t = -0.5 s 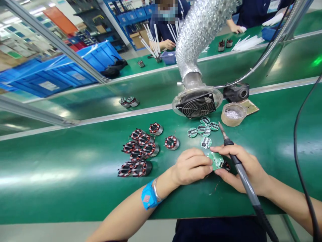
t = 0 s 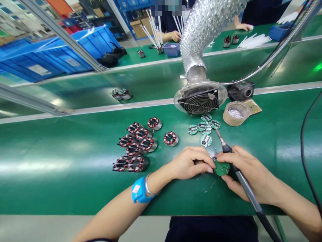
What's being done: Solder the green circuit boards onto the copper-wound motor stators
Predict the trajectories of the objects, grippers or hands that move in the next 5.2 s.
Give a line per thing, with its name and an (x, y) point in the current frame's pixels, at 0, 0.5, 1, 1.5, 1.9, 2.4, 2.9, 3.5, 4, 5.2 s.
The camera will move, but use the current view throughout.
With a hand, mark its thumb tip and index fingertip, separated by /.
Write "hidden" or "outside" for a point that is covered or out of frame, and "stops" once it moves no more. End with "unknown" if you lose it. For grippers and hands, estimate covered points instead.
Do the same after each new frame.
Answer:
soldering iron: (240, 176) (248, 176) (261, 188) (265, 222) (260, 224) (274, 213) (247, 187) (257, 189) (241, 194) (275, 225)
left hand: (214, 171)/(215, 170) (224, 171)/(217, 169) (216, 168)/(215, 170) (214, 169)/(214, 171) (214, 169)/(215, 171) (214, 169)/(216, 172) (211, 176)/(215, 177) (225, 174)/(221, 175) (216, 174)/(217, 178) (218, 172)/(216, 176)
right hand: (230, 172)/(218, 161) (229, 166)/(223, 164) (244, 177)/(231, 165) (257, 210)/(240, 198) (253, 209)/(238, 199) (254, 199)/(244, 190) (230, 173)/(223, 168) (234, 172)/(231, 168) (232, 180)/(220, 176) (268, 215)/(250, 204)

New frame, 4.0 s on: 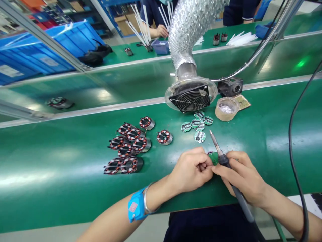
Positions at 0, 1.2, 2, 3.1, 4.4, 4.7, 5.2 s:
soldering iron: (233, 183) (263, 206) (240, 175) (230, 173) (261, 178) (262, 181) (267, 133)
left hand: (210, 167)/(212, 171) (212, 165)/(211, 169) (213, 177)/(214, 177) (210, 163)/(208, 164) (207, 160)/(207, 163) stops
right hand: (225, 171)/(213, 168) (257, 198)/(241, 191) (224, 166)/(218, 158) (221, 162)/(209, 155) (246, 174)/(231, 174) (246, 175)/(232, 176) (246, 126)/(243, 116)

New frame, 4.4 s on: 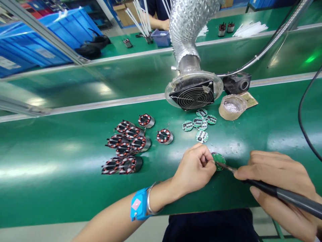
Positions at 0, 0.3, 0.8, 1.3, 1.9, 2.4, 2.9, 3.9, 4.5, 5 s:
soldering iron: (274, 192) (274, 194) (279, 137) (254, 174) (244, 174) (243, 172) (244, 169) (237, 175) (231, 177) (230, 178)
left hand: (209, 163)/(210, 167) (210, 163)/(210, 166) (209, 163)/(210, 166) (213, 173)/(211, 160) (211, 168)/(211, 157) (212, 171)/(210, 161) (210, 174)/(215, 154) (220, 171)/(218, 154) (222, 179)/(221, 165) (225, 177)/(224, 156)
right hand: (254, 184)/(239, 184) (255, 185)/(239, 186) (255, 128)/(252, 116) (226, 165)/(222, 170) (225, 166)/(217, 160) (220, 170)/(219, 163) (218, 171)/(219, 158) (218, 172)/(220, 155) (219, 173)/(221, 146) (227, 175)/(229, 153)

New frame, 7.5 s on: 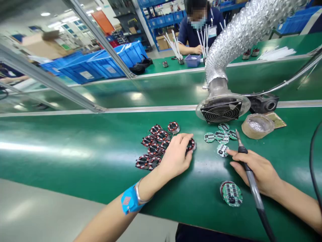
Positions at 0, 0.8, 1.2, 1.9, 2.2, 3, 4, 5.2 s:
soldering iron: (250, 176) (251, 177) (252, 176) (253, 179) (256, 178) (266, 180) (257, 183) (270, 177)
copper-wound motor stator: (190, 145) (229, 165) (230, 165) (231, 168) (233, 168) (236, 169) (233, 170) (234, 164)
round green circuit board: (222, 151) (224, 149) (224, 149) (224, 149) (225, 150) (229, 158) (236, 169) (235, 161)
left hand: (192, 151)/(194, 136) (215, 159)/(213, 154) (223, 169)/(225, 171) (214, 158)/(211, 166) (215, 151)/(220, 149) (223, 163)/(223, 165) (221, 165)/(228, 162) (237, 168)/(231, 167)
right hand: (236, 164)/(232, 159) (232, 173)/(230, 158) (233, 173)/(232, 156) (235, 176)/(234, 160) (236, 177)/(235, 160) (236, 168)/(243, 150) (241, 177)/(236, 162) (244, 164)/(240, 154)

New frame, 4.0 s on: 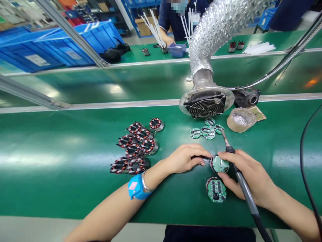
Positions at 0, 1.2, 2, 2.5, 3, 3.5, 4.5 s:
soldering iron: (240, 177) (250, 171) (275, 194) (270, 194) (277, 177) (245, 173) (275, 179)
round green circuit board: (220, 164) (219, 157) stops
left hand: (207, 162)/(213, 158) (222, 163)/(216, 163) (213, 161)/(213, 164) (212, 160)/(213, 164) (212, 161)/(213, 164) (213, 163)/(215, 163) (216, 163)/(218, 167)
right hand: (225, 172)/(220, 158) (228, 159)/(224, 150) (257, 183)/(243, 173) (253, 184)/(240, 176) (253, 169)/(246, 156) (226, 164)/(221, 156) (251, 166)/(244, 152)

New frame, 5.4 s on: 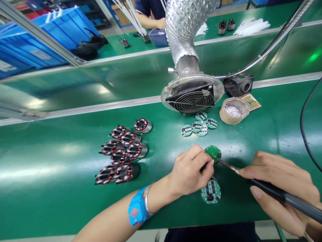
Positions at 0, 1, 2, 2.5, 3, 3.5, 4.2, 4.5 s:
soldering iron: (274, 192) (239, 170) (245, 163) (233, 168) (260, 185) (257, 187) (259, 188) (278, 149)
left hand: (211, 160)/(210, 163) (208, 160)/(209, 163) (216, 161)/(208, 162) (206, 156)/(201, 159) stops
right hand: (256, 185)/(241, 177) (218, 160)/(212, 159) (218, 156)/(213, 149) (216, 155)/(203, 152) (244, 177)/(230, 169) (239, 179)/(227, 174) (246, 181)/(232, 178) (255, 144)/(248, 132)

